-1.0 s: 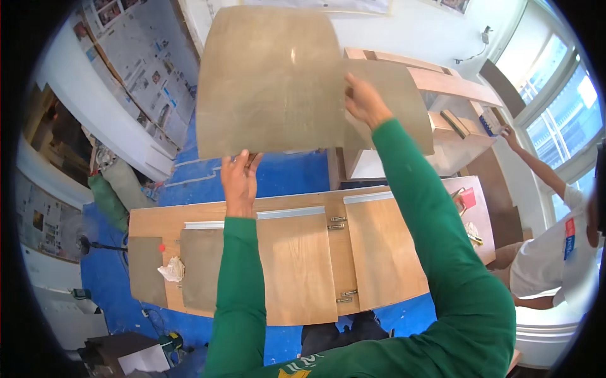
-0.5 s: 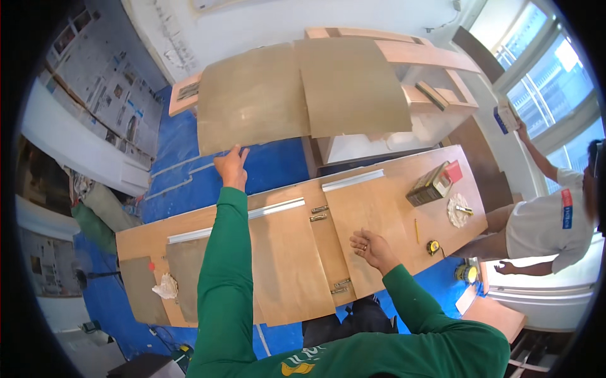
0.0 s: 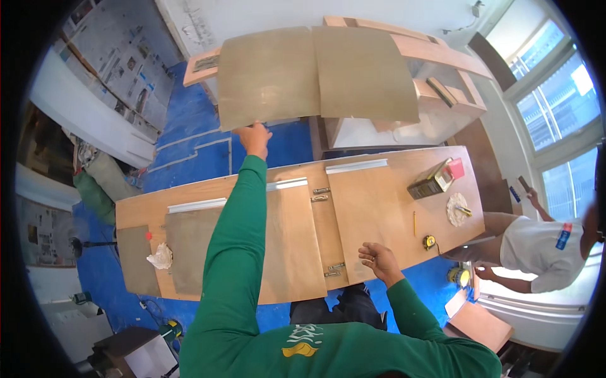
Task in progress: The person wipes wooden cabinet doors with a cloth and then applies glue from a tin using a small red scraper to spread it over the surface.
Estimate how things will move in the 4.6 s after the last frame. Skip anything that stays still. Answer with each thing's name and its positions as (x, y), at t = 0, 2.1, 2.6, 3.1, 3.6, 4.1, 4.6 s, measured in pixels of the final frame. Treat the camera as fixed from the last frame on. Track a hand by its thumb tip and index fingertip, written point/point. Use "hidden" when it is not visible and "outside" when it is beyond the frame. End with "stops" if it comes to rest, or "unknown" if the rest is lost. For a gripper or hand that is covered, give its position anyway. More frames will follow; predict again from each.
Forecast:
large olive-brown laminate sheet: (268, 77) (219, 129) stops
olive-brown laminate sheet: (189, 250) (189, 250) (189, 250) (200, 254) (195, 259) (196, 254) (206, 255)
crumpled white cloth: (160, 257) (160, 257) (160, 257) (160, 257) (160, 257) (160, 257) (172, 252)
left hand: (258, 122)/(245, 121) (235, 282)/(236, 283) (188, 290)/(187, 287) (181, 289)/(181, 291) (169, 289)/(167, 287) (160, 287)/(162, 282) (172, 256)/(169, 251)
right hand: (372, 245)/(364, 245) (295, 319)/(298, 318) (251, 309)/(254, 308) (241, 298)/(242, 298) (224, 291)/(224, 289) (210, 283)/(211, 281) (214, 285)/(213, 281)

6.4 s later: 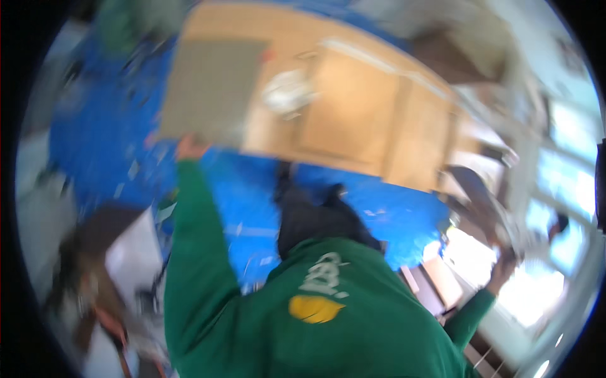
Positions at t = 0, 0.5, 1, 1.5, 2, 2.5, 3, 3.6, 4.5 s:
olive-brown laminate sheet: (483, 203) (490, 234) (492, 264) (506, 288) (546, 241) (565, 215) (562, 152) (539, 110) (540, 113)
olive-brown laminate sheet with red spot: (213, 92) (199, 85) (185, 51) outside (580, 121) (579, 133) (576, 116) (573, 102) (541, 101)
left hand: (203, 140)/(201, 133) (168, 127)/(167, 124) (137, 59)/(145, 54) unknown
right hand: (506, 253)/(509, 247) (503, 273)/(504, 270) (498, 292)/(498, 289) (507, 310)/(508, 307) (552, 282)/(554, 276) (573, 247)/(574, 243) (581, 173)/(581, 171) (539, 129)/(539, 127) (539, 130)/(538, 132)

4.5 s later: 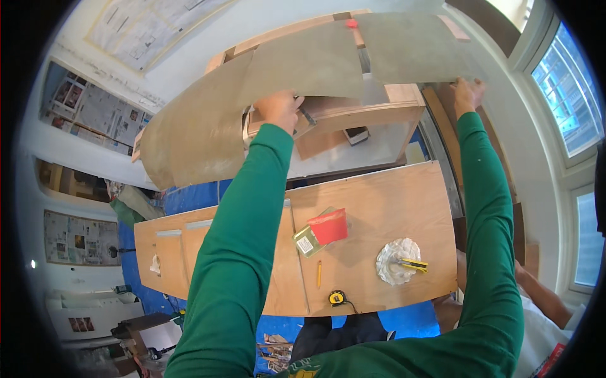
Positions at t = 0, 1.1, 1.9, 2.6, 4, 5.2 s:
olive-brown laminate sheet with red spot: (306, 62) (301, 68) (300, 78) (308, 70) hidden hidden
left hand: (291, 89)/(280, 84) (298, 107)/(287, 110) (307, 110)/(302, 79) (285, 98)/(274, 93) outside (191, 325)/(194, 326)
right hand: (461, 76)/(469, 80) (409, 92)/(410, 91) (239, 280)/(229, 272) (342, 329)/(340, 323) (301, 309)/(310, 308) (246, 293)/(251, 293)

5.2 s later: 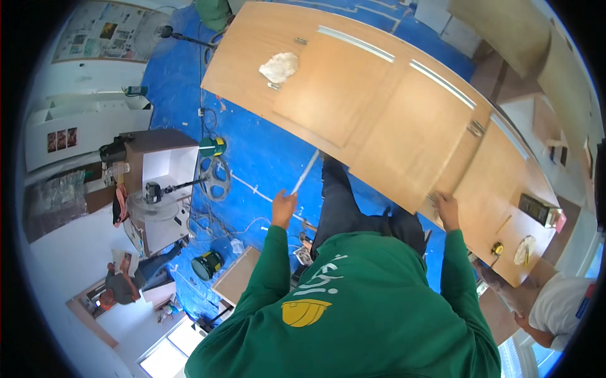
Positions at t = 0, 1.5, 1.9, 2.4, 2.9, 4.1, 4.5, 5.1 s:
crumpled white cloth: (278, 67) (341, 90) (316, 83) (261, 45) (250, 31) (261, 33) (222, 65) (260, 58)
wooden cabinet door with hinges and metal strip: hidden hidden hidden hidden (247, 41) (184, 36) (160, 48) (224, 46)
left hand: (295, 190)/(287, 188) (296, 136)/(298, 113) (295, 129)/(299, 117) (197, 108)/(200, 110) (229, 73)/(226, 68) (161, 45)/(164, 45) (129, 81)/(129, 77) (197, 75)/(203, 71)
right hand: (437, 195)/(435, 195) (330, 95)/(340, 81) (314, 96)/(318, 82) (262, 50)/(261, 40) (263, 38)/(271, 27) (260, 40)/(266, 31) (229, 52)/(230, 57) (269, 42)/(269, 43)

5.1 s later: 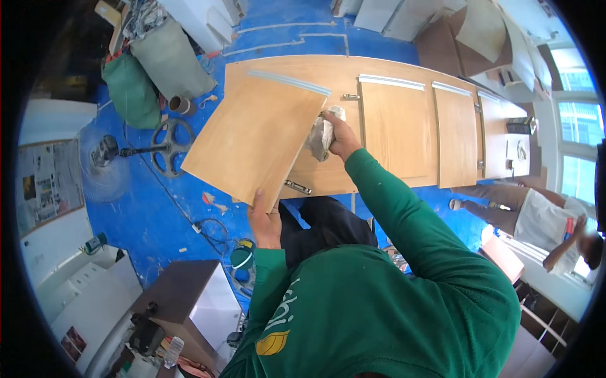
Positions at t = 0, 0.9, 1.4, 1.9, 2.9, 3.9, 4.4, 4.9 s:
crumpled white cloth: (323, 135) (379, 191) (328, 188) (314, 151) (285, 106) (254, 96) (288, 98) (296, 161)
wooden cabinet door with hinges and metal strip: (258, 135) (282, 140) (276, 132) stops
left hand: (257, 191)/(253, 182) (318, 177)/(339, 191) (318, 193)/(331, 207) (273, 158)/(256, 140) (260, 156)/(252, 142) (238, 173)/(228, 167) (238, 172)/(234, 170) (223, 164)/(218, 165)
right hand: (326, 112)/(321, 112) (387, 169)/(376, 171) (331, 175)/(328, 179) (303, 165)/(305, 141) (278, 129)/(270, 109) (252, 124)/(238, 107) (276, 114)/(276, 94) (287, 172)/(292, 153)

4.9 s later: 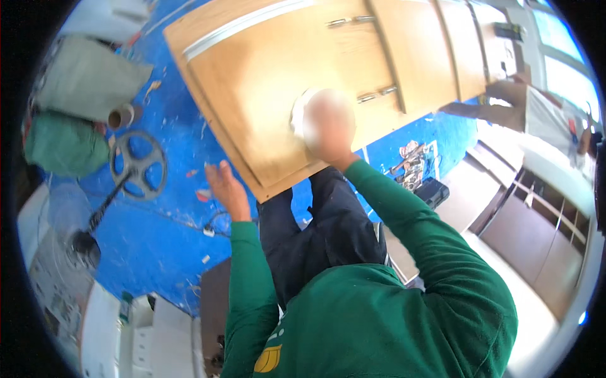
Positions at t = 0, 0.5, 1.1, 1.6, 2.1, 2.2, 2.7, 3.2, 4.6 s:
crumpled white cloth: (317, 117) (384, 137) (422, 83) (431, 76) (398, 9) (417, 9) (424, 16) (407, 75) (485, 91)
left hand: (220, 163)/(210, 165) (313, 92)/(285, 73) (394, 58)/(396, 40) (395, 58)/(397, 43) (395, 61)/(396, 49) (398, 61)/(399, 49) (408, 57)/(402, 42) (401, 40)/(374, 27) (397, 19)/(392, 3)
right hand: (310, 134)/(309, 109) (388, 157)/(389, 135) (418, 97)/(418, 74) (424, 84)/(426, 62) (400, 23)/(396, 3) (411, 18)/(413, 1) (411, 25)/(414, 6) (408, 94)/(396, 71) (481, 100)/(484, 88)

